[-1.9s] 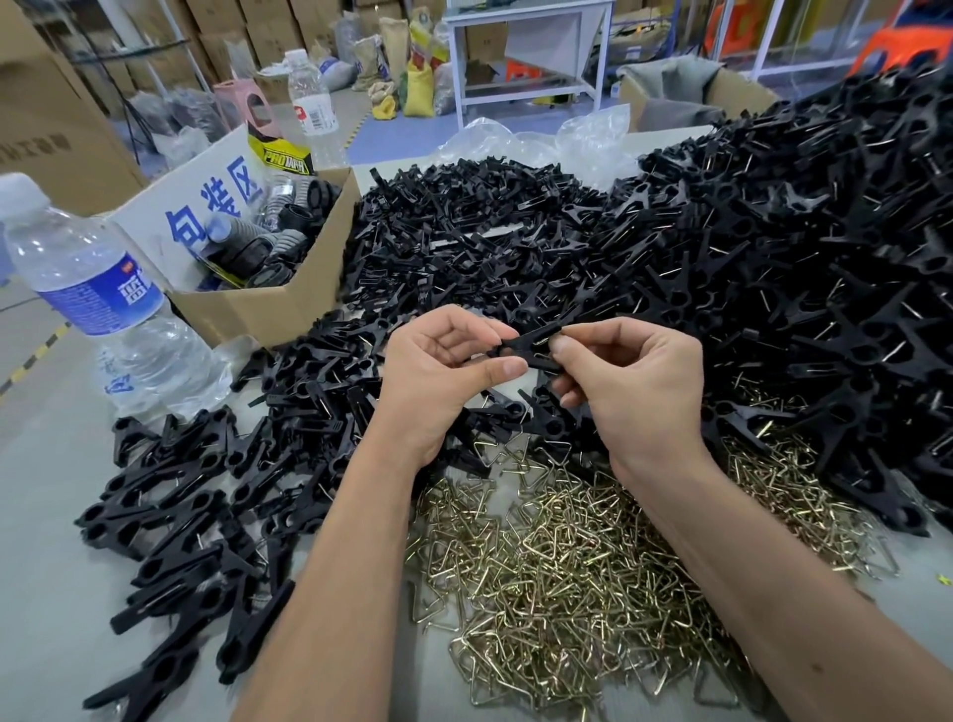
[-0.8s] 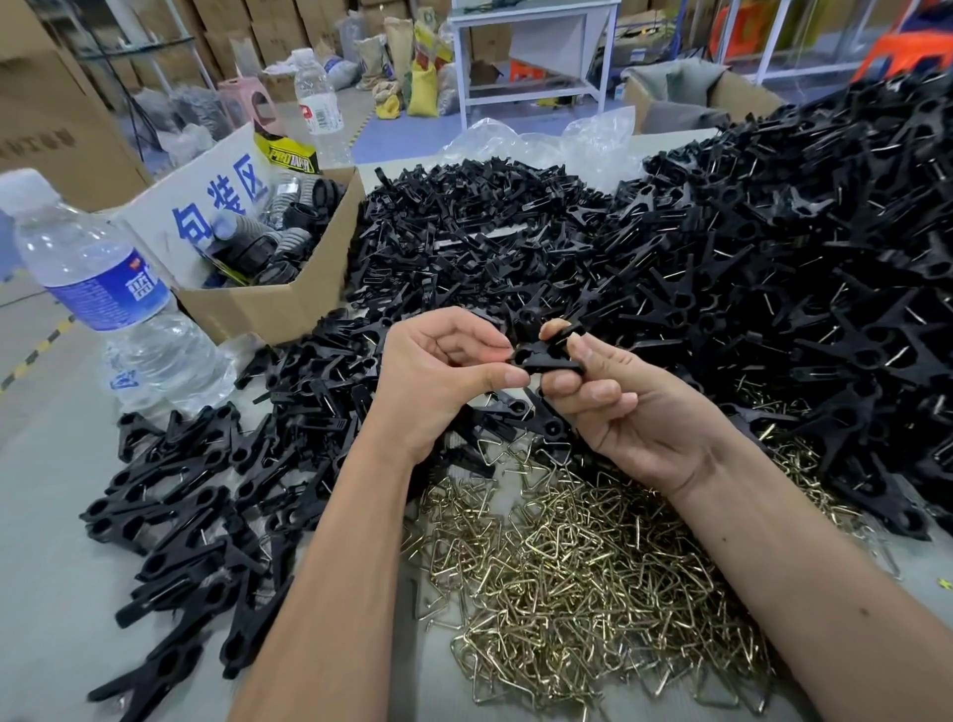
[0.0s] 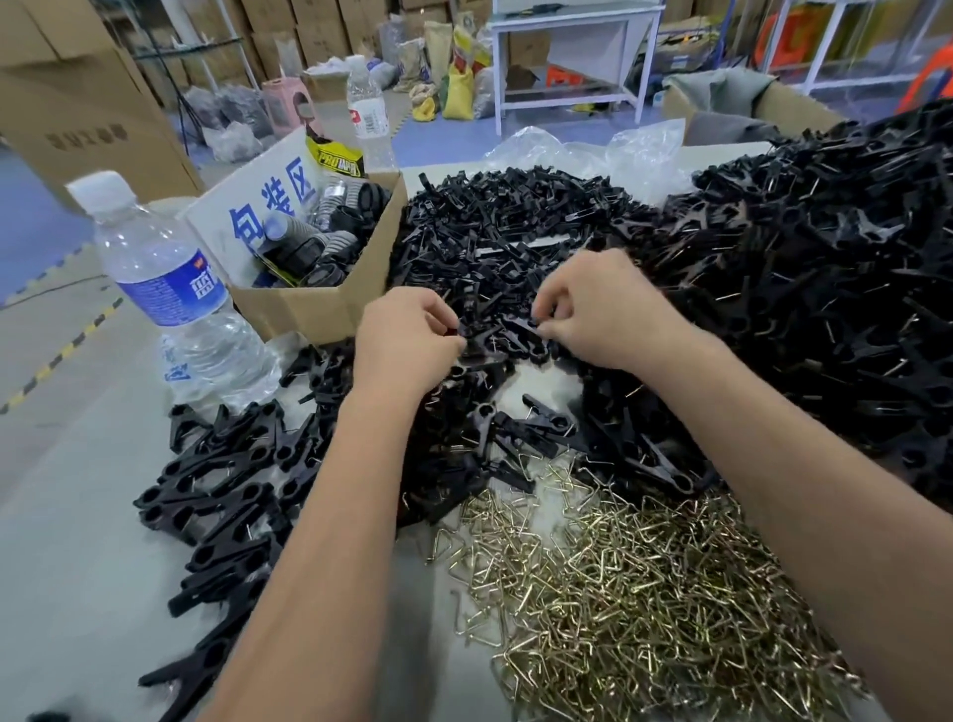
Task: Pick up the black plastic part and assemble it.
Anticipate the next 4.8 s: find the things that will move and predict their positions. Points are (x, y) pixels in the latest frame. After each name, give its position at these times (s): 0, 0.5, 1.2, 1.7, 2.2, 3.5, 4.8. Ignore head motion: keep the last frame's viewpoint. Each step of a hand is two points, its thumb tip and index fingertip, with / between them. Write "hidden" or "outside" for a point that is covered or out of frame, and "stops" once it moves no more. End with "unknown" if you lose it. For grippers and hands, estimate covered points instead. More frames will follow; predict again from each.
black plastic clamp half: hidden hidden (487, 338) (498, 338) (562, 384) (559, 352) (557, 366)
black plastic clamp half: hidden (504, 338) (551, 324) (583, 351) (591, 405) (561, 364) (556, 381)
left hand: (464, 338)/(459, 328) (451, 347)/(459, 321) (488, 337)/(464, 313) (493, 328)/(468, 303) (560, 379)/(567, 376) (546, 379)/(543, 341) (547, 401)/(545, 361)
right hand: (549, 316)/(534, 319) (511, 357)/(496, 326) (536, 307)/(549, 308) (585, 362)/(578, 337) (588, 415)/(591, 397) (574, 406)/(595, 385) (606, 385)/(602, 373)

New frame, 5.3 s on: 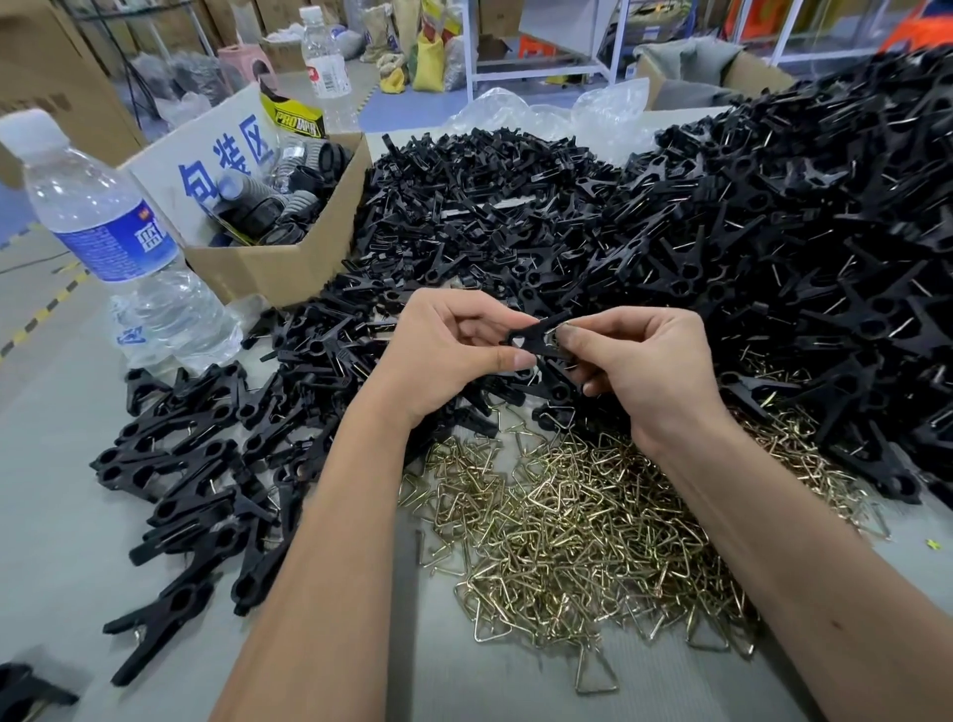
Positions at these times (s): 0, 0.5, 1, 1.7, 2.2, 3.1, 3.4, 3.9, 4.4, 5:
black plastic clamp half: (539, 330) (536, 323) (550, 321) (603, 257) hidden hidden hidden hidden hidden hidden
black plastic clamp half: (541, 345) (537, 338) (551, 337) (600, 272) hidden hidden hidden hidden hidden hidden
black plastic clamp half: hidden hidden hidden hidden hidden hidden hidden (490, 313) (538, 327) (544, 333)
black plastic clamp half: hidden hidden hidden hidden hidden (488, 194) (543, 256) (563, 327) (562, 327) (562, 336)
left hand: (530, 367)/(536, 324) (532, 353)/(527, 312) (536, 359)/(500, 310) (459, 285)/(432, 271) (439, 302)/(460, 284) (448, 262)/(438, 255) (469, 256)/(440, 268) (487, 310)/(490, 311) (530, 335)/(530, 300) (537, 337)/(539, 312)
right hand: (557, 333)/(560, 334) (556, 323)/(555, 328) (574, 320)/(533, 307) (605, 265)/(585, 247) (511, 273)/(484, 288) (485, 199)/(478, 204) (537, 248)/(535, 251) (562, 320)/(572, 317) (571, 325)/(546, 304) (569, 330)/(564, 339)

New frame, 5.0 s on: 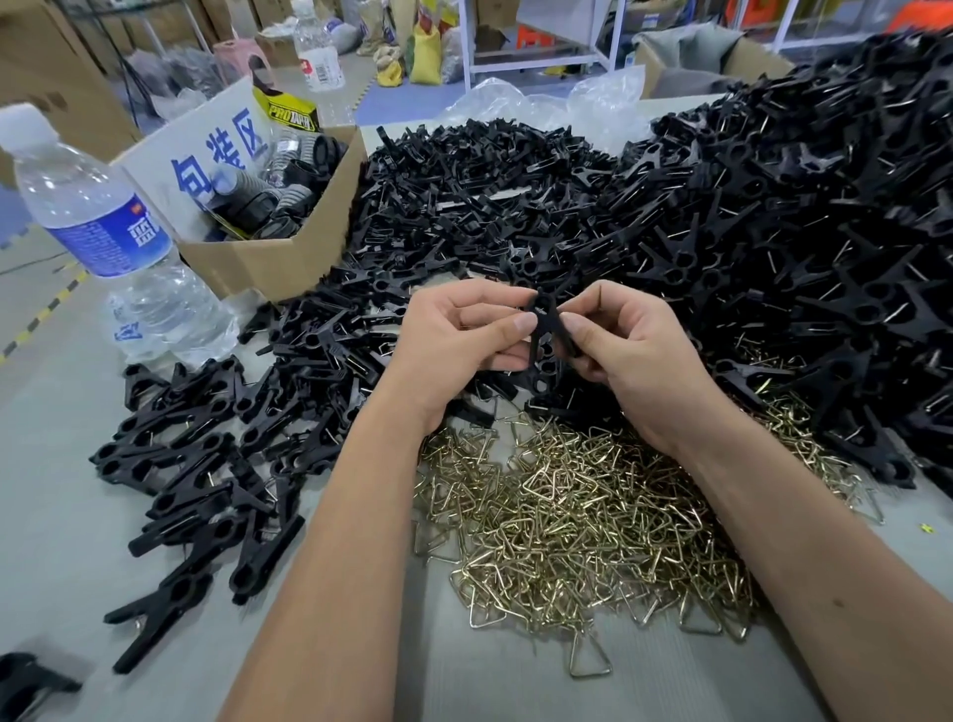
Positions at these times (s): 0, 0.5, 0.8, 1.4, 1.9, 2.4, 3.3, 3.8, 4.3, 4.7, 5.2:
black plastic clamp half: (538, 323) (507, 300) (486, 279) (481, 274) (487, 280) (528, 313) (554, 316) (566, 320) (568, 301) hidden hidden
black plastic clamp half: (555, 326) (511, 313) (489, 289) (483, 286) (490, 292) (529, 326) (556, 329) (572, 330) (572, 311) hidden hidden
brass wire spring: hidden hidden hidden hidden (528, 326) (550, 320) (568, 314) hidden hidden hidden hidden
left hand: (530, 327)/(532, 302) (495, 309)/(490, 284) (485, 298)/(465, 267) (479, 292)/(462, 268) (481, 306)/(464, 278) (513, 340)/(505, 302) (546, 348)/(541, 308) (552, 347)/(493, 301) (526, 313)/(485, 276) (470, 294)/(464, 288) (440, 303)/(452, 285)
right hand: (563, 319)/(557, 328) (542, 329)/(548, 334) (508, 428)/(514, 422) (499, 416)/(504, 419) (536, 332)/(532, 314) (548, 324)/(555, 317) (582, 291)/(528, 298) (592, 301)/(558, 303) (588, 288)/(554, 287) (567, 174)/(571, 146) (492, 268)/(486, 263)

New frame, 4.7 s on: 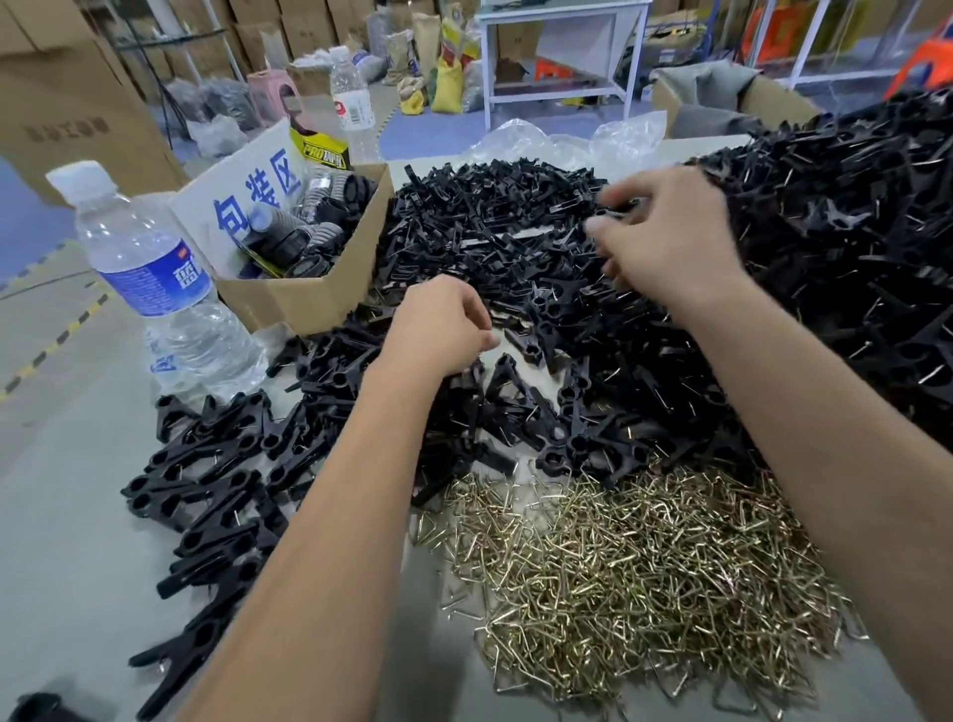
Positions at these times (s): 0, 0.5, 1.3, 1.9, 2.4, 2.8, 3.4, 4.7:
black plastic clamp half: hidden hidden (504, 352) (552, 370) (551, 370) (550, 372) (505, 336) (561, 368)
black plastic clamp half: hidden hidden (582, 353) (575, 371) (567, 372) (563, 375) (508, 346) (563, 382)
left hand: (494, 336)/(488, 331) (463, 342)/(476, 325) (501, 351)/(518, 318) (543, 381)/(547, 346) (544, 381)/(546, 346) (546, 380)/(549, 344) (501, 353)/(478, 323) (551, 406)/(540, 370)
right hand: (593, 225)/(598, 198) (515, 308)/(510, 305) (556, 367)/(574, 370) (582, 369)/(579, 344) (579, 381)/(569, 357) (577, 383)/(566, 357) (511, 456)/(521, 449) (591, 357)/(596, 363)

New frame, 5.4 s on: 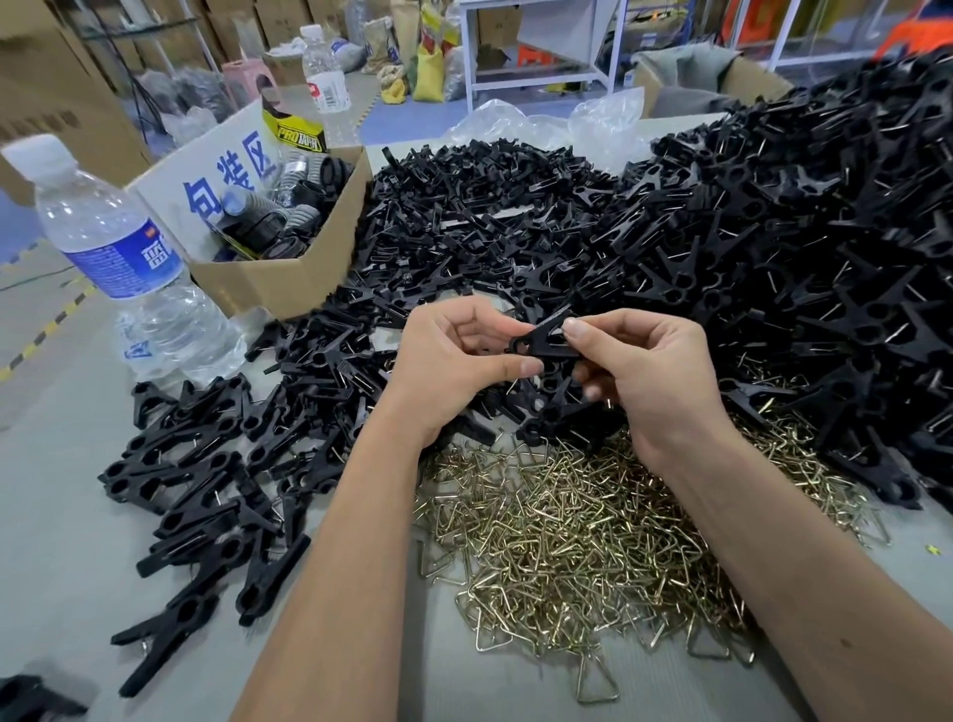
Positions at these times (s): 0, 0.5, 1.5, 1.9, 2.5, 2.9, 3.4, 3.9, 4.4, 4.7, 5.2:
black plastic clamp half: (543, 335) (548, 339) (566, 346) hidden hidden hidden hidden hidden hidden hidden hidden
black plastic clamp half: (546, 350) (550, 354) (570, 359) hidden hidden hidden hidden hidden hidden hidden hidden
black plastic clamp half: hidden hidden hidden hidden hidden hidden hidden (430, 281) (440, 280) (451, 282) (523, 323)
left hand: (542, 372)/(527, 334) (543, 376)/(527, 334) (534, 365)/(494, 333) (436, 287)/(410, 275) (378, 322)/(385, 304) (396, 315)/(396, 306) (406, 284)/(399, 282) (436, 302)/(432, 278) (434, 293)/(430, 273) (447, 295)/(443, 280) (511, 328)/(521, 318)
right hand: (564, 329)/(565, 338) (570, 345)/(529, 333) (589, 355)/(567, 333) (616, 199)/(628, 172) (411, 351)/(395, 297) (457, 297)/(447, 287) (473, 242)/(487, 216) (489, 317)/(482, 292) (504, 288)/(502, 286) (508, 283)/(498, 281) (549, 365)/(547, 347)

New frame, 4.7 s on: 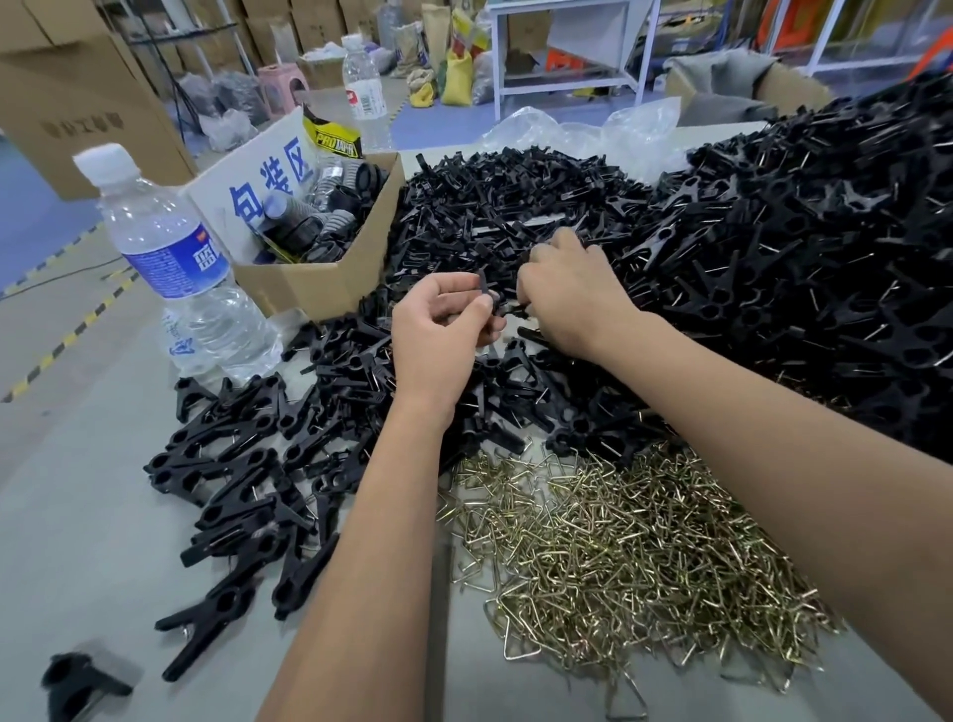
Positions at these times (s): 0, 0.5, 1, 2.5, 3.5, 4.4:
black plastic clamp half: (485, 290) (557, 334) (571, 348) (520, 299) (573, 345) (598, 355)
black plastic clamp half: hidden (576, 367) (582, 369) (524, 309) (574, 358) (597, 369)
brass wire spring: hidden hidden hidden (541, 412) (595, 351) (614, 352)
left hand: (481, 303)/(477, 289) (545, 338)/(555, 329) (558, 352)/(567, 344) (522, 318)/(508, 289) (559, 378)/(557, 337) (583, 378)/(540, 331)
right hand: (541, 293)/(530, 289) (582, 377)/(581, 359) (590, 378)/(600, 366) (547, 413)/(552, 418) (604, 349)/(607, 353) (641, 352)/(583, 337)

